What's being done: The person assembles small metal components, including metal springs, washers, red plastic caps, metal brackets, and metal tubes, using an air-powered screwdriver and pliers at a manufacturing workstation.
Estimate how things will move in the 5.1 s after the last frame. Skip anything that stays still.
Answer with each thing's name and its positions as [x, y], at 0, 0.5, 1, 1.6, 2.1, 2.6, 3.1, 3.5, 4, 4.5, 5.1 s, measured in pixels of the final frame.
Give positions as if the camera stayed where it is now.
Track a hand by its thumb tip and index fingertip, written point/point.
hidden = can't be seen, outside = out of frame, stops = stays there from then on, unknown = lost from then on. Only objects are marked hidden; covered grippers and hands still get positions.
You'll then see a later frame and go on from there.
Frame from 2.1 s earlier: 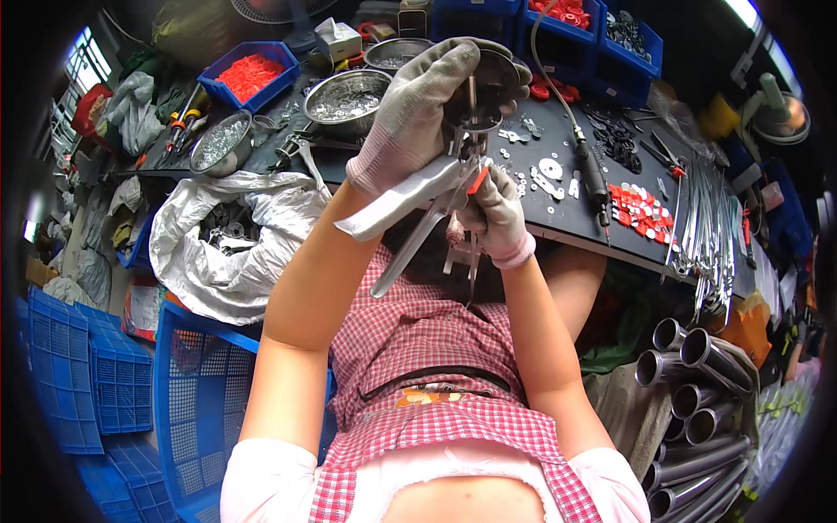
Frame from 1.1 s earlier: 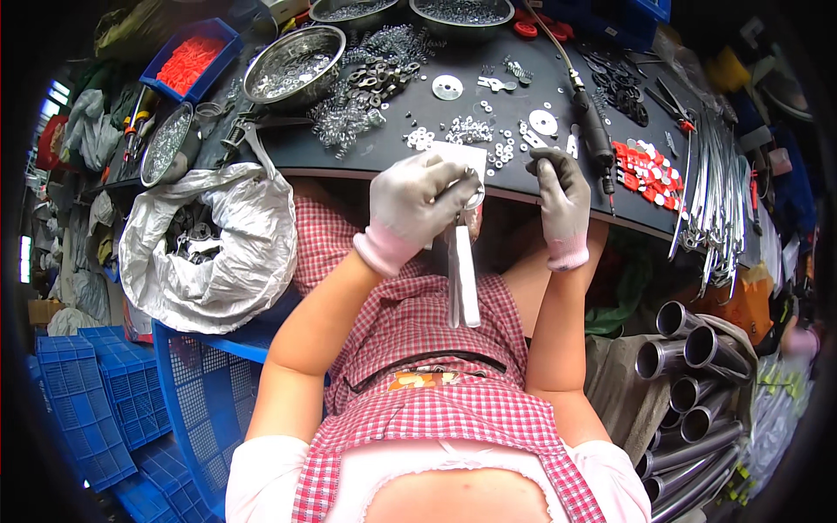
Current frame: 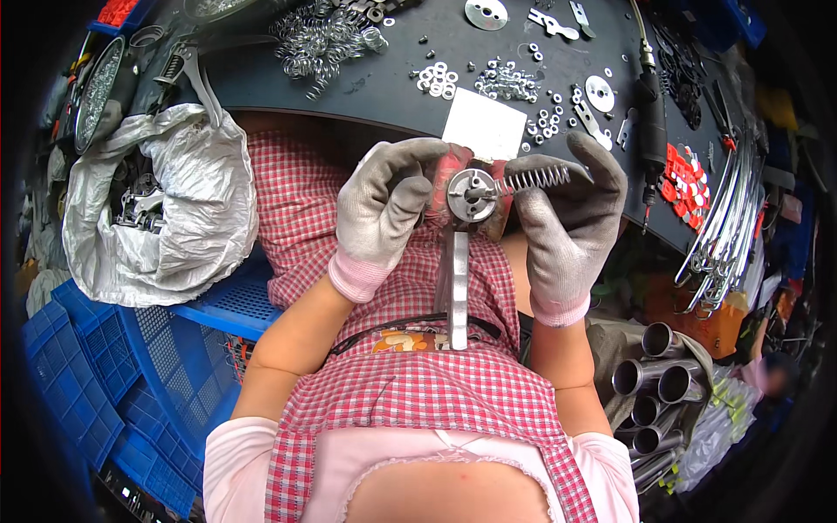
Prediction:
steel coil spring: [536, 178] [490, 192] [531, 229] [401, 194] [397, 174] [436, 40] [489, 100] [467, 76] [474, 86] [502, 134] [470, 142]
steel coil spring: hidden hidden hidden hidden hidden [483, 50] [523, 102] [501, 79] [509, 98] [539, 151] [512, 128]
left hand: [430, 190]/[439, 149] [429, 189]/[432, 155] [518, 291]/[526, 145] [425, 243]/[390, 146] [425, 224]/[380, 133] [469, 101]/outside [498, 178]/[469, 20] [493, 154]/[454, 8] [491, 169]/[457, 12] [506, 214]/[479, 30] [477, 192]/[433, 22]
right hand: [523, 195]/[560, 145] [485, 212]/[501, 194] [529, 263]/[574, 184] outside outside [470, 71]/[496, 38] [507, 141]/[539, 49] [488, 147]/[489, 16] [506, 189]/[504, 19] [513, 278]/[550, 35] [505, 214]/[549, 60]

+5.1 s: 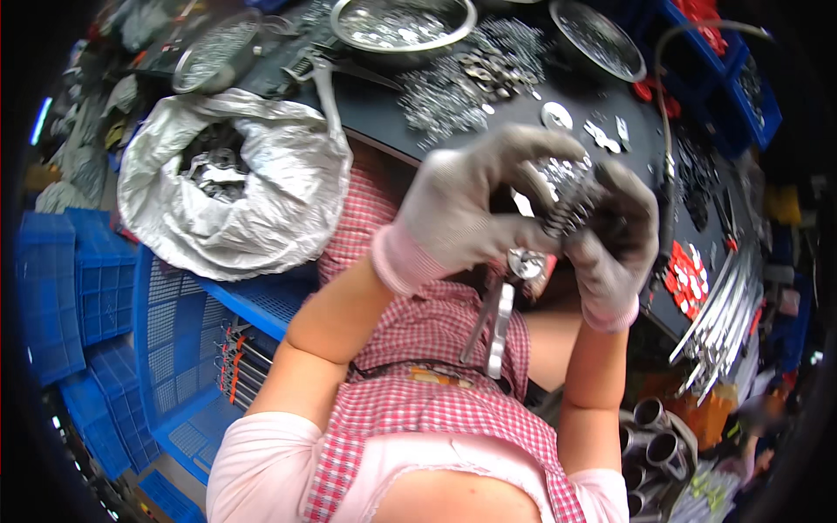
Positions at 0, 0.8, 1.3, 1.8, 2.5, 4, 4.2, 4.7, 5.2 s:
metal caulking gun handle assembly: [504, 303] [504, 303] [504, 303] [504, 303] [504, 303] [493, 314] [484, 318] [500, 318] [497, 292]
steel coil spring: [581, 209] [570, 270] [551, 254] [542, 246] [540, 261] hidden hidden hidden hidden
black plastic ring: hidden hidden [429, 270] [459, 259] [509, 244] [530, 258] stops
left hand: [554, 244]/[557, 138] [274, 23]/[265, 8] [432, 205]/[440, 195] [438, 201]/[450, 177] [497, 235]/[485, 186] [508, 278]/[523, 237] [507, 278]/[522, 237] [502, 289]/[525, 244] [491, 279]/[525, 243]
right hand: [566, 262]/[608, 173] [563, 277]/[588, 251] [540, 262]/[557, 246] [532, 253]/[550, 255] [542, 264]/[552, 232] [457, 327]/[458, 321] [443, 326]/[445, 322] [520, 334]/[497, 320] [507, 338]/[508, 324]

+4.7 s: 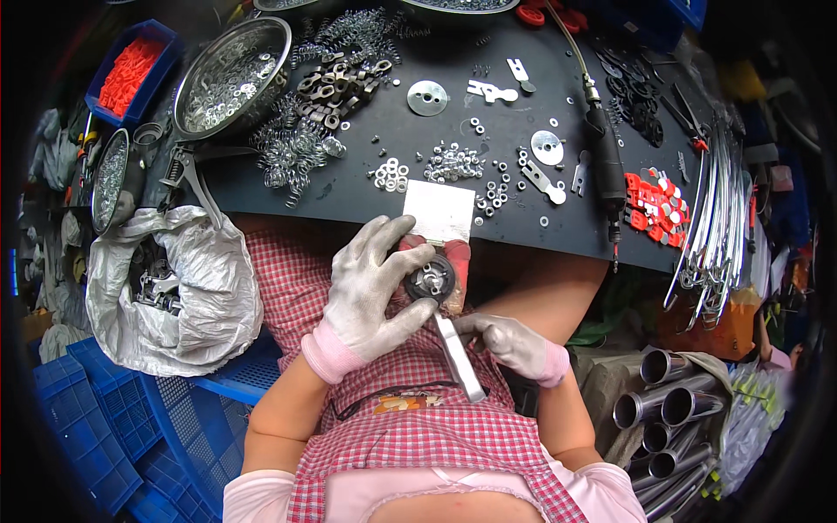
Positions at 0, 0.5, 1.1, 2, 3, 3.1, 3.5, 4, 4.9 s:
metal caulking gun handle assembly: [445, 327] [411, 317] [422, 325] stops
orange plastic piston cup: hidden hidden hidden hidden [556, 290] [524, 287] [490, 281] [434, 274] [431, 283]
round metal disc with holes: [426, 98] [426, 98] [426, 98] [426, 98] [454, 88] [427, 95] [349, 178] [308, 247] [444, 274]
left hand: [421, 307]/[425, 254] [406, 302]/[427, 250] [435, 309]/[409, 245] [417, 300]/[383, 234] [445, 98]/[446, 74] [428, 96]/[433, 82] [344, 173]/[346, 163] [305, 262]/[291, 239] [449, 315]/[441, 235]
right hand: [465, 341]/[447, 326] [445, 356]/[453, 332] [720, 182]/[709, 180] [570, 279]/[583, 280] [573, 267]/[560, 243] [542, 268]/[528, 246] [498, 267]/[485, 239] [457, 247]/[468, 241] [466, 255]/[454, 234]

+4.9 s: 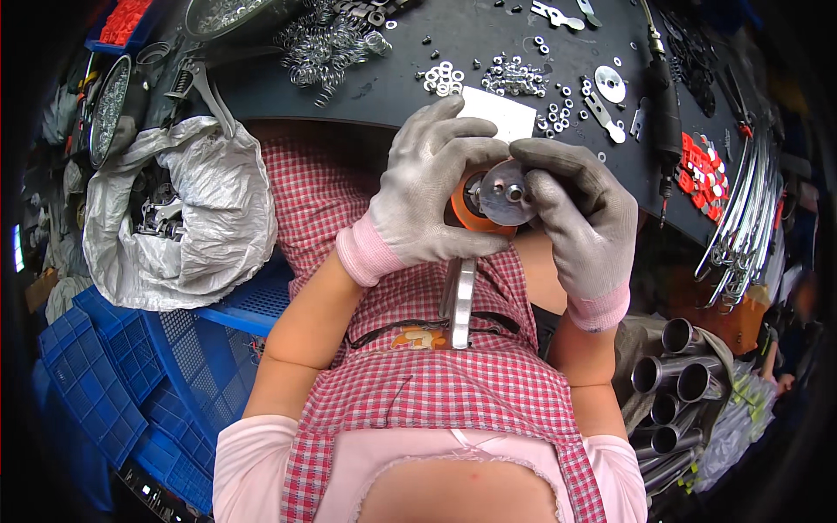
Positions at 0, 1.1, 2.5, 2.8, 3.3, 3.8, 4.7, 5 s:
round metal disc with holes: [507, 192] [484, 192] stops
black air-powered screwdriver: [664, 120] [713, 146] [609, 508] [604, 501] [671, 466] [706, 406] [683, 425] [684, 411]
small screw: hidden hidden [523, 429] [516, 419] [552, 407] hidden hidden hidden
left hand: [496, 242]/[500, 150] [567, 69]/[591, 71] [485, 433]/[510, 414] [500, 425]/[520, 405] [507, 367]/[513, 337] [510, 320]/[519, 306] [517, 305]/[544, 301] [533, 310]/[555, 306]
right hand: [535, 175]/[523, 149] [723, 144]/[697, 118] outside outside [670, 497]/[738, 438] [695, 445]/[749, 374] [678, 465]/[713, 450] [673, 459]/[711, 429]

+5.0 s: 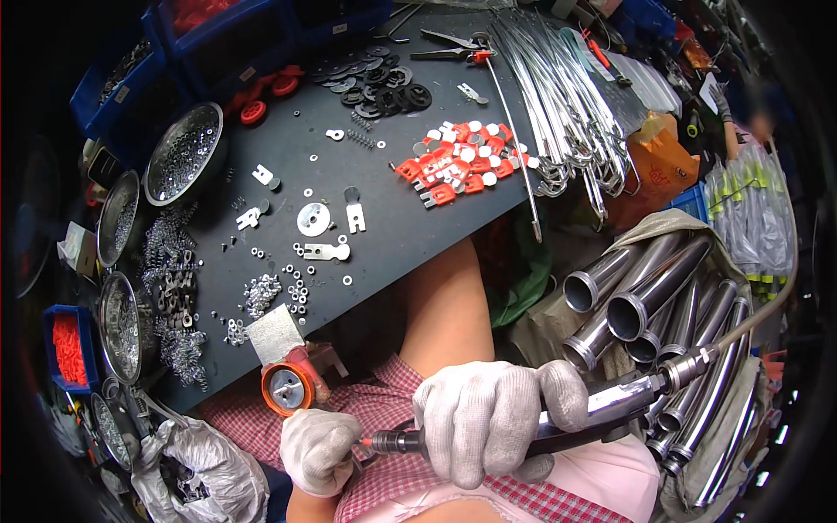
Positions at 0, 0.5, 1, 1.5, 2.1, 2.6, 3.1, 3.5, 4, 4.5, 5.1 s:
orange plastic piston cup: [288, 388] [288, 388] [288, 388] [288, 387] [290, 384] [293, 386] [302, 384] [306, 384] [303, 382] [295, 382] [298, 377]
round metal disc with holes: [286, 388] [286, 388] [286, 388] [287, 387] [291, 383] [297, 383] [309, 382] [314, 379] [312, 374] [300, 373] [303, 369]
black air-powered screwdriver: [539, 424] [533, 416] [512, 373] [503, 366] [486, 368] [456, 349] [455, 322] [444, 320] [346, 350] [256, 385] [263, 348]
small screw: hidden hidden [385, 395] [385, 391] [383, 392] [378, 381] [388, 367] [387, 365] [311, 369] hidden hidden
left hand: [357, 434]/[355, 428] [380, 449]/[357, 428] [332, 447]/[290, 429] [360, 433]/[305, 387] [365, 439]/[312, 386] [365, 439]/[321, 385] [348, 417]/[327, 390] [334, 409]/[327, 393] [334, 402]/[321, 390] [323, 386]/[293, 372] [320, 379]/[290, 368]
right hand: [557, 478]/[568, 433] [561, 469]/[580, 391] [560, 397]/[568, 339] [556, 384]/[550, 320] [524, 379]/[525, 312] [476, 347]/[483, 282] [476, 314]/[465, 254] [444, 311]/[444, 251] [356, 360]/[275, 317] [233, 415]/[180, 351] [219, 359]/[177, 271]

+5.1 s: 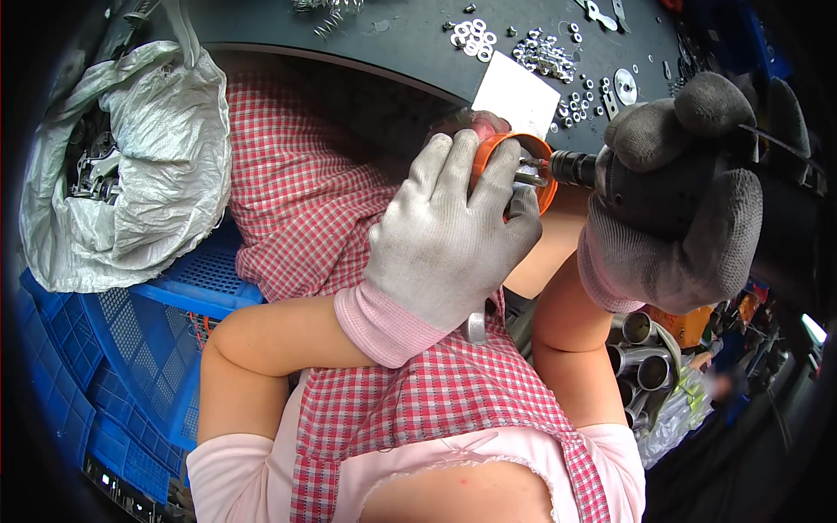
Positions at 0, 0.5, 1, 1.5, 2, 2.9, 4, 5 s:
round metal disc with holes: [522, 171] [517, 170] [504, 172] hidden hidden [508, 174] [508, 174] [491, 168]
black air-powered screwdriver: [687, 190] [690, 186] [752, 186] [738, 160] [735, 117] [698, 209] [732, 312] [705, 310]
small screw: hidden hidden hidden hidden hidden hidden [546, 189] [589, 158]
left hand: [507, 194]/[507, 152] [502, 197]/[511, 161] [469, 213]/[510, 184] [731, 245]/[707, 184] [708, 178]/[731, 180] [504, 218]/[499, 84] [538, 210]/[544, 149] [504, 280]/[525, 200]
right hand: [776, 240]/[783, 123] [760, 216]/[763, 100] [741, 167]/[739, 119] [653, 134]/[715, 132] [639, 120]/[704, 118] [735, 204]/[747, 143] [761, 357]/[791, 285] [733, 371]/[757, 329]

